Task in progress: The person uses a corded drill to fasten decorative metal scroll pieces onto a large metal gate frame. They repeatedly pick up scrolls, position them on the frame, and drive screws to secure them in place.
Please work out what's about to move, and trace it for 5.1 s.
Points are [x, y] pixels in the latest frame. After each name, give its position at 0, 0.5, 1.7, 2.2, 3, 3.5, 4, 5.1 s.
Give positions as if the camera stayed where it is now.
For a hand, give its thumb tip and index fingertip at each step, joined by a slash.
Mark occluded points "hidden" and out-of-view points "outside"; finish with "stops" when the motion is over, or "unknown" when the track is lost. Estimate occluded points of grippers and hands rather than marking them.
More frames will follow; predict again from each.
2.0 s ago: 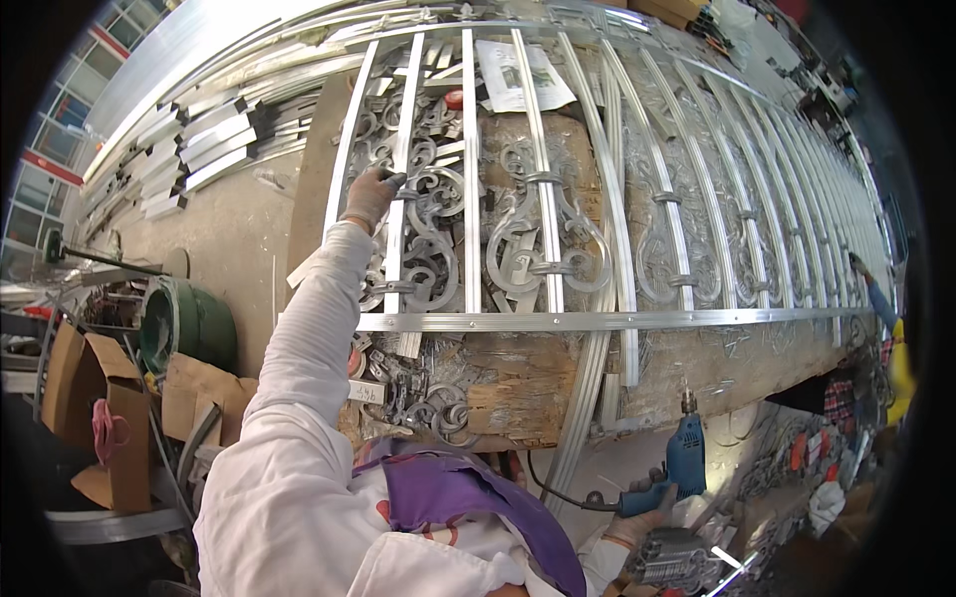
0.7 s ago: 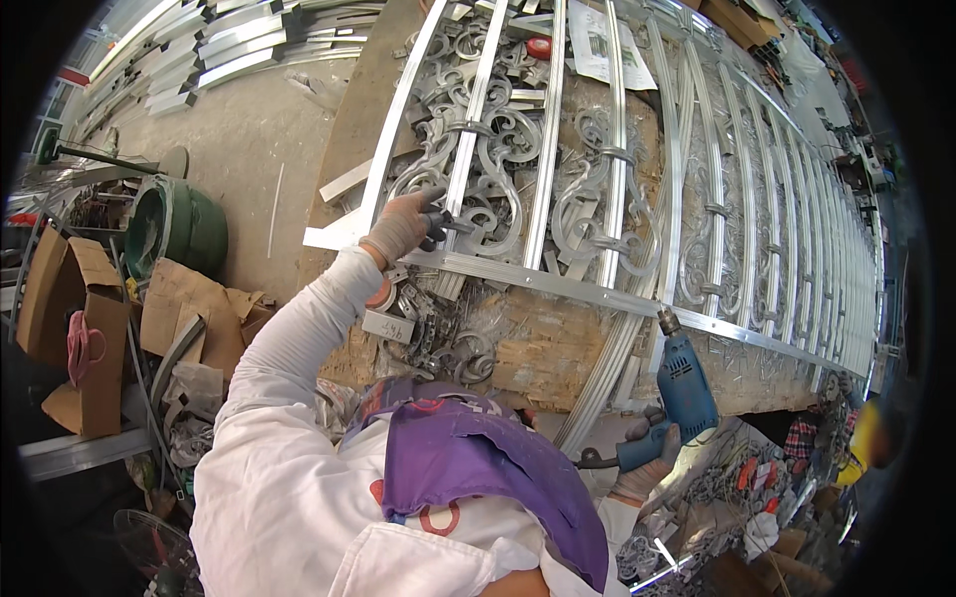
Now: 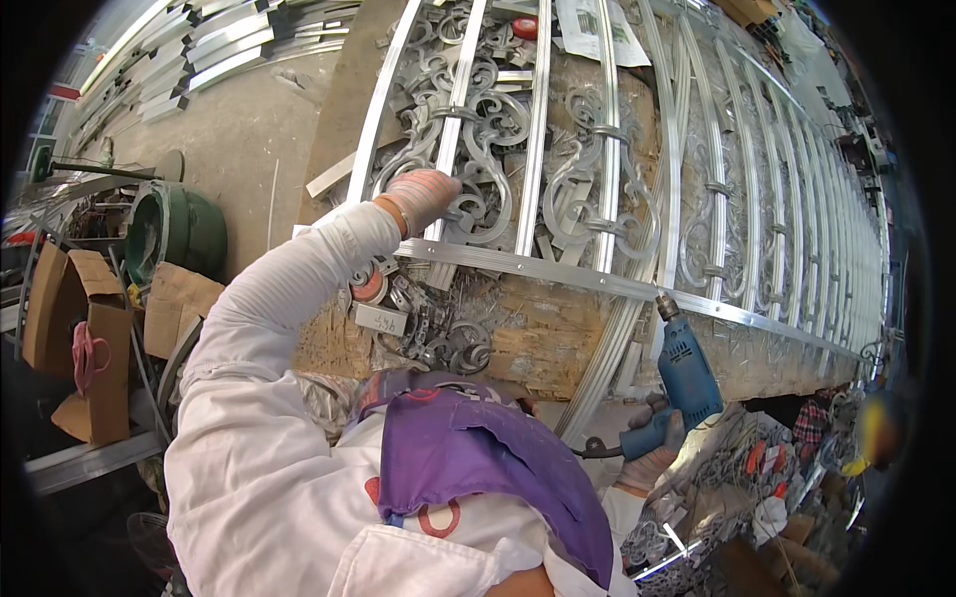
blue corded drill: [687, 375] [697, 361] [679, 293] [699, 295] [683, 285] [669, 265] [661, 261] [675, 140]
left hand: [428, 205]/[433, 202] [449, 174]/[457, 159] [606, 157]/[613, 151] [639, 208]/[655, 193] [632, 222]/[646, 207] stops
right hand: [677, 412]/[667, 394] [691, 397]/[681, 379] [679, 325]/[690, 310] [698, 331]/[712, 310] [686, 320]/[708, 287] [683, 298]/[696, 251] [668, 286]/[682, 245] [678, 161]/[696, 152]

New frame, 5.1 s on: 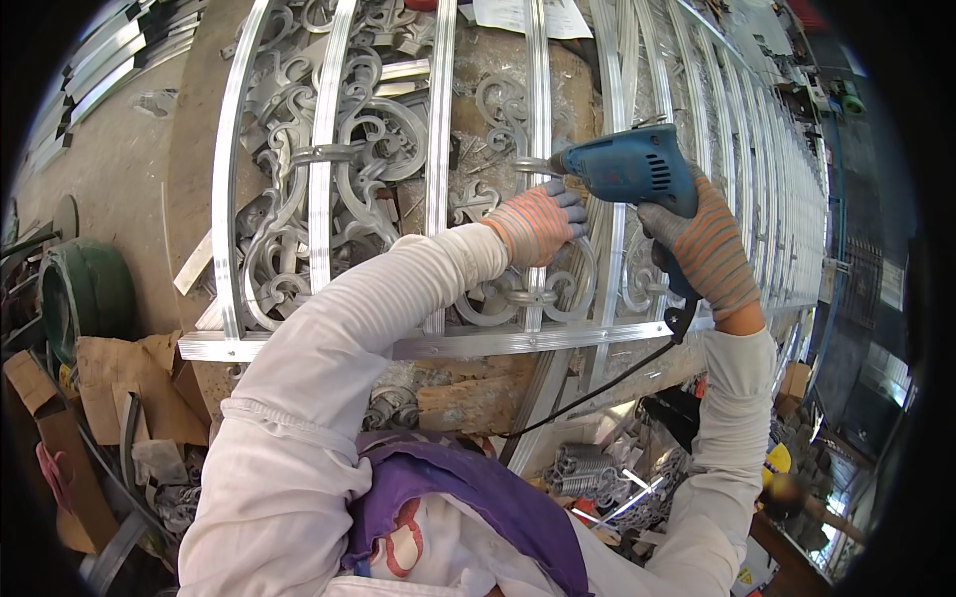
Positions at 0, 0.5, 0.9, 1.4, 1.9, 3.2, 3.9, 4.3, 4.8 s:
blue corded drill: [633, 167] [617, 161] [689, 211] [659, 536] [604, 513] [657, 455] [677, 434] [686, 433] [685, 404]
left hand: [560, 245]/[578, 228] [559, 247]/[574, 226] [559, 243]/[578, 222] [562, 215]/[584, 195] [570, 391]/[580, 383] [516, 267]/[503, 258] [449, 248]/[438, 242] [557, 294]/[555, 275] [576, 348]/[575, 335]
right hand: [637, 207]/[657, 180] [626, 199]/[650, 160] [686, 260]/[699, 237] [642, 556]/[646, 546] [596, 529]/[599, 521] [652, 477]/[658, 466] [676, 453]/[681, 434] [683, 452]/[689, 432] [680, 424]/[691, 402]

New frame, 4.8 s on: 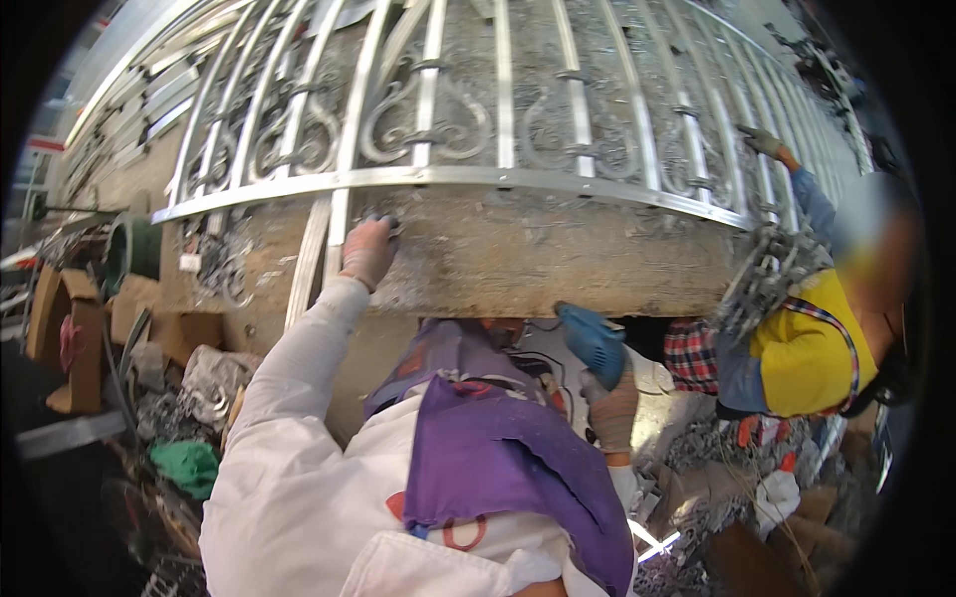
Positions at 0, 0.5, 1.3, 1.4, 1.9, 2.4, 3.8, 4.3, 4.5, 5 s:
blue corded drill: [595, 345] [593, 334] [599, 313] [598, 312] [597, 314] [594, 278] [514, 129] [483, 125] [445, 121] [444, 117]
left hand: [393, 243]/[392, 230] [462, 231]/[473, 228] [283, 110]/[282, 111] [294, 96]/[291, 97] [305, 103]/[298, 97] [439, 78]/[440, 67] [475, 119]/[487, 102] [475, 124]/[489, 110] stops
right hand: [583, 374]/[613, 347] [585, 362]/[614, 333] [599, 339]/[625, 310] [598, 337]/[624, 309] [592, 338]/[621, 314] [590, 303]/[617, 286] [500, 137]/[540, 140] [485, 143]/[507, 110] [460, 131]/[459, 93] [458, 126]/[457, 97]

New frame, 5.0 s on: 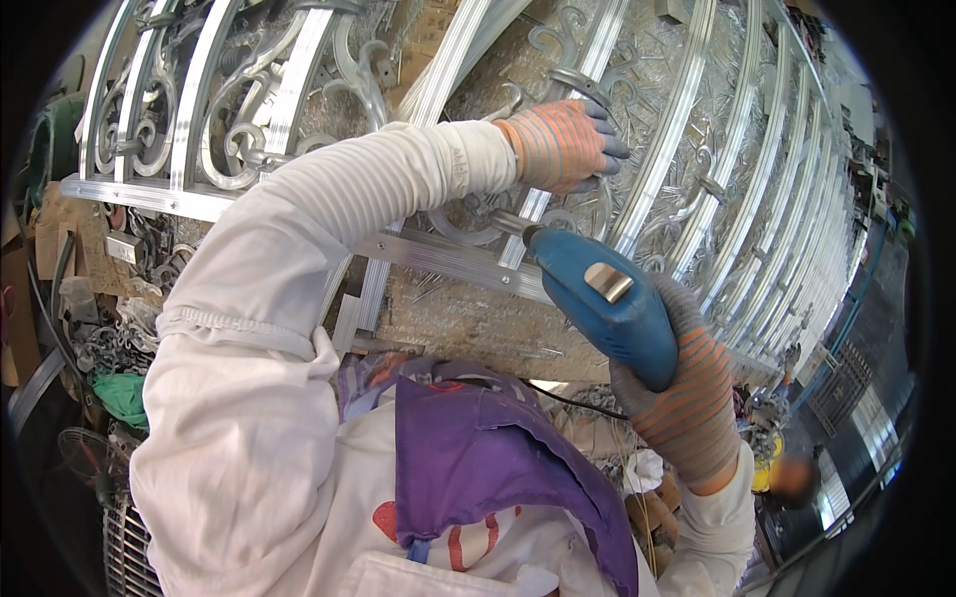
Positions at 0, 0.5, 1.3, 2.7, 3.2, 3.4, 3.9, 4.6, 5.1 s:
blue corded drill: [608, 298] [712, 302] [696, 108] [770, 338] [703, 326] [697, 334] [692, 334] [689, 321] [705, 315]
left hand: [590, 180]/[613, 164] [584, 176]/[610, 160] [586, 184]/[586, 174] [601, 169]/[621, 154] [671, 27]/[675, 22] [690, 27]/[694, 22] [701, 83]/[690, 76] [751, 130]/[746, 115] [728, 85]/[720, 81]
right hand: [621, 359]/[642, 283] [711, 367]/[748, 296] [722, 170]/[740, 122] [752, 367]/[747, 344] [687, 354]/[681, 335] [678, 360]/[673, 340] [677, 360]/[669, 342] [672, 345]/[666, 328] [688, 340]/[684, 321]

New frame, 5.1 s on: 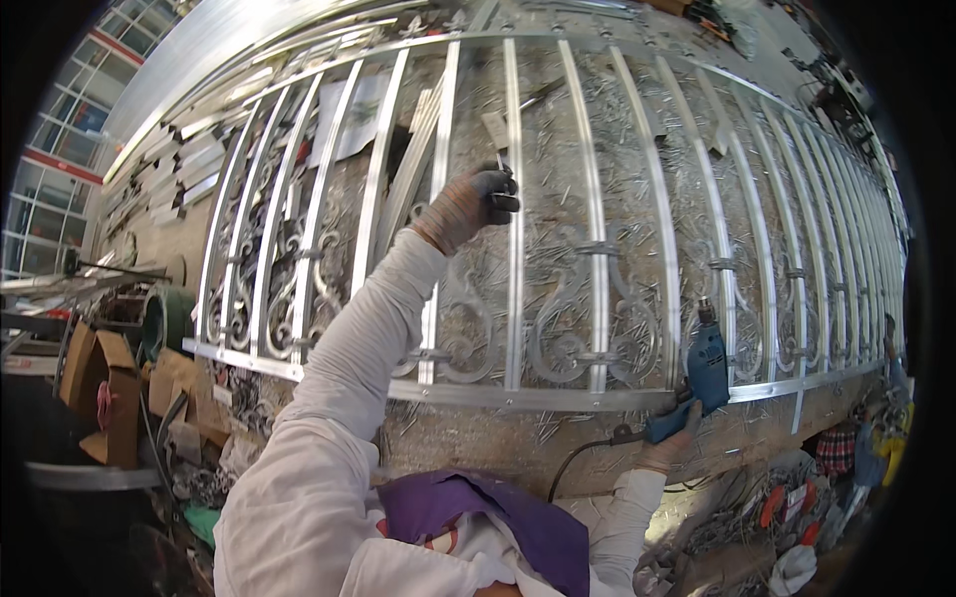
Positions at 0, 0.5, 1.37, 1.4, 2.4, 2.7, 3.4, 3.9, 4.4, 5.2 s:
blue corded drill: [707, 367] [709, 361] [712, 362] [711, 361] [706, 362] [706, 367] [704, 366] [711, 390] [743, 442] [722, 393]
left hand: [502, 173]/[509, 173] [421, 248]/[416, 240] [430, 243]/[428, 239] [429, 241]/[427, 238] [492, 229]/[495, 220] [527, 205]/[530, 196] [532, 439]/[533, 429] [521, 435]/[518, 386] [529, 424]/[526, 410] [407, 346]/[401, 340]
right hand: [698, 403]/[690, 388] [705, 396]/[696, 388] [707, 398]/[696, 385] [707, 398]/[697, 385] [703, 399]/[693, 390] [702, 402]/[692, 389] [699, 400]/[687, 385] [703, 430]/[689, 412] [737, 475]/[727, 452] [728, 430]/[717, 403]

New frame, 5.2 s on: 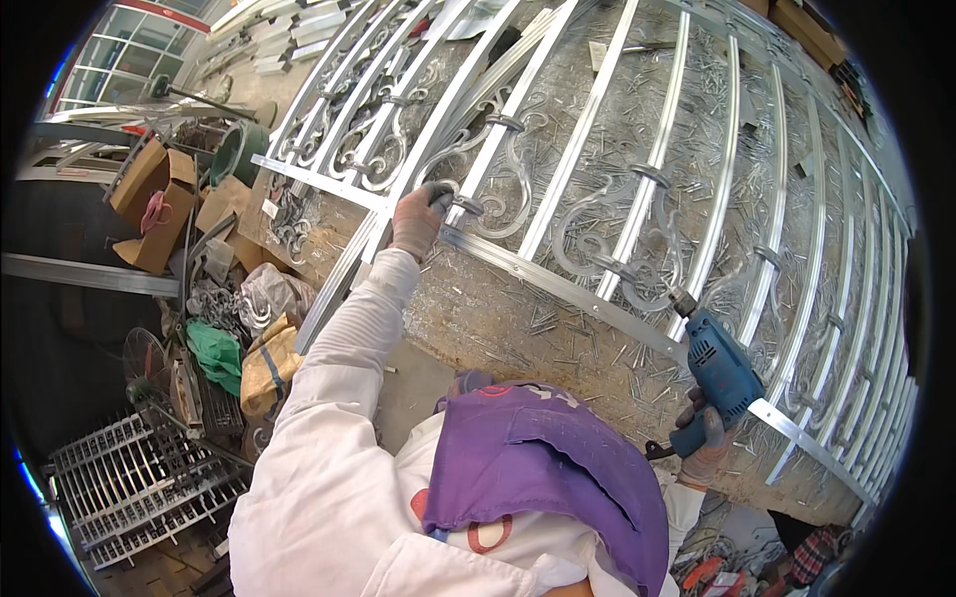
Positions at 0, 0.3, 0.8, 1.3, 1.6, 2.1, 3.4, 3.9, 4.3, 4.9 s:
blue corded drill: [720, 370] [707, 355] [768, 340] [737, 316] [689, 320] [696, 328] [661, 288] [657, 286] [703, 262] [714, 179]
left hand: [448, 198]/[446, 192] [455, 202]/[455, 194] [454, 211]/[455, 202] [589, 199]/[600, 181] [662, 190]/[670, 169] [660, 195]/[665, 184] [664, 260]/[686, 250] stops
right hand: [711, 409]/[711, 382] [701, 395]/[704, 370] [762, 392]/[766, 362] [735, 353]/[740, 337] [682, 356]/[703, 333] [690, 366]/[713, 339] [680, 325]/[684, 265] [672, 316]/[677, 262] [713, 298]/[731, 247] [715, 206]/[735, 193]

